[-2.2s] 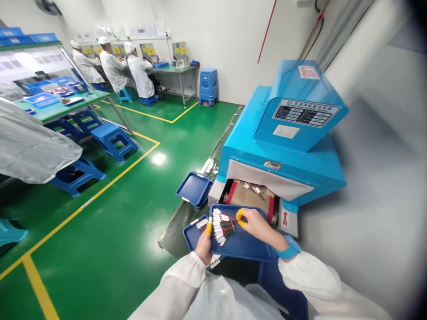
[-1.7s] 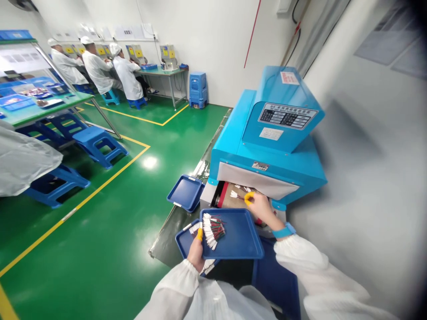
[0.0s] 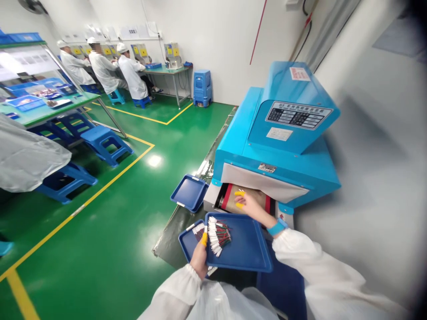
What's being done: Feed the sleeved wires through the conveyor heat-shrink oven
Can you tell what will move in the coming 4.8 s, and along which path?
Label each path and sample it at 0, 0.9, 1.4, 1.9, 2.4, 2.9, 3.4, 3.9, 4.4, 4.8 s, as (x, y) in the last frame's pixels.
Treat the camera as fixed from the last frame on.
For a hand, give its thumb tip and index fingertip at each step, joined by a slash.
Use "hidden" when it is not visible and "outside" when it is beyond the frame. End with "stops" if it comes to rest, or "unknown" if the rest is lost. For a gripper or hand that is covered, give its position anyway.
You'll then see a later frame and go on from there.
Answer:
bunch of white-sleeved wires: hidden (222, 225) (233, 223) (244, 205) (244, 202) (246, 199) (247, 201) (247, 200) stops
right hand: (239, 205)/(235, 199) (233, 231)/(232, 233) (241, 224)/(242, 222) (251, 208)/(255, 206) (251, 205)/(254, 204) (254, 203)/(254, 202) (257, 208)/(255, 207) (248, 202)/(246, 200) (255, 196)/(251, 194) (259, 197)/(255, 196)

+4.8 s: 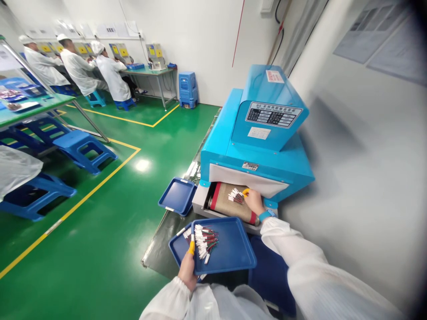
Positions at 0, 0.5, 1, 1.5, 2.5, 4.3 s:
blue plastic tray: (223, 245) (225, 246) (226, 247) (227, 248) (228, 249) (230, 252)
right hand: (246, 195)/(242, 194) (247, 194)/(242, 193) (247, 192)/(241, 191) (249, 190)/(248, 183) (241, 197)/(239, 195) (243, 195)/(240, 194)

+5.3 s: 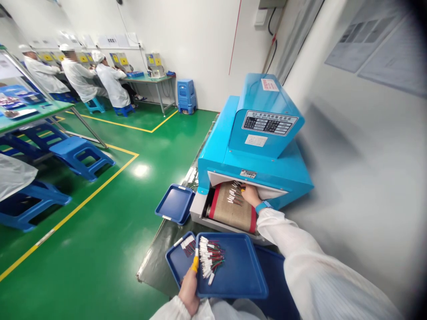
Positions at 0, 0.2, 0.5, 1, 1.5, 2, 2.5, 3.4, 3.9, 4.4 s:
blue plastic tray: (230, 265) (230, 264) (229, 252) (230, 251) (230, 250) (229, 250) (232, 269) (221, 270) (210, 275) (207, 274)
left hand: (200, 259)/(205, 259) (200, 255)/(208, 256) (201, 245)/(212, 243) (201, 245)/(210, 244) (200, 245)/(210, 244) (199, 246)/(208, 244) (201, 254)/(210, 251) (190, 252)/(193, 250) (187, 255)/(184, 253) (186, 255)/(186, 252)
right hand: (243, 190)/(240, 187) (241, 191)/(238, 188) (222, 232)/(216, 229) (223, 239)/(220, 238) (225, 248)/(223, 254) (226, 251)/(224, 255) (239, 248)/(234, 239) (240, 264)/(237, 263) (230, 277)/(228, 273) (217, 269)/(214, 264)

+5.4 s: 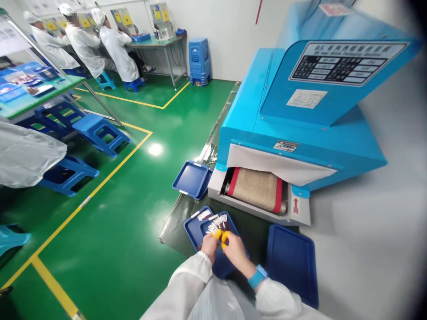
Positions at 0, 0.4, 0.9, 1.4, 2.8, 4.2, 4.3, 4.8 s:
bunch of white-sleeved wires: (216, 230) (226, 233) (240, 207) (262, 176) hidden hidden hidden hidden
bunch of white-sleeved wires: hidden hidden hidden hidden (216, 237) (235, 225) (236, 223) (259, 178)
right hand: (225, 244)/(222, 242) (228, 237)/(232, 245) (247, 215)/(245, 216) (259, 198)/(263, 198) (226, 249)/(225, 246) (239, 233)/(239, 239) (241, 228)/(242, 234) (260, 184)/(264, 186)

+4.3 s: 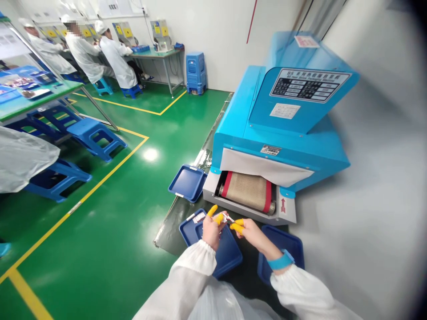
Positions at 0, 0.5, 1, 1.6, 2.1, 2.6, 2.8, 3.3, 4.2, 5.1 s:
bunch of white-sleeved wires: (229, 220) (250, 180) (250, 177) (249, 177) (249, 177) (249, 177) (249, 177) hidden hidden hidden
bunch of white-sleeved wires: hidden hidden hidden hidden (208, 234) (207, 237) (210, 234) (218, 230) (248, 180) (248, 180)
left hand: (221, 214)/(216, 207) (217, 235)/(215, 228) (214, 251)/(214, 245) (205, 261)/(205, 255) (204, 262)/(205, 255) (214, 238)/(214, 240) (216, 237)/(216, 238) (221, 225)/(223, 227) (207, 252)/(209, 246) (203, 260)/(204, 255)
right hand: (233, 226)/(234, 232) (251, 186)/(255, 188) (258, 181)/(257, 179) (214, 241)/(211, 239) (211, 243)/(208, 240) (216, 243)/(213, 242) (220, 245)/(217, 244) (222, 237)/(223, 241) (249, 195)/(254, 195) unknown

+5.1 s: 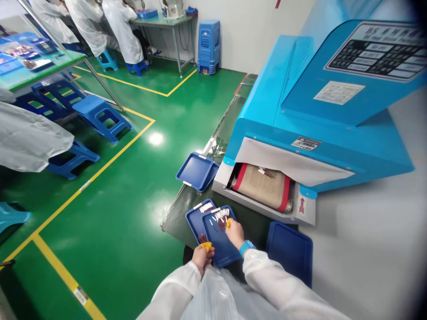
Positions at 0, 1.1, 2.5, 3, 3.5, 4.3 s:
bunch of white-sleeved wires: hidden (233, 233) (234, 229) (256, 190) (267, 172) (267, 172)
left hand: (209, 249)/(210, 244) (236, 235)/(235, 236) (245, 231)/(245, 231) (231, 222)/(230, 217) (216, 242)/(217, 237) (216, 250)/(217, 246)

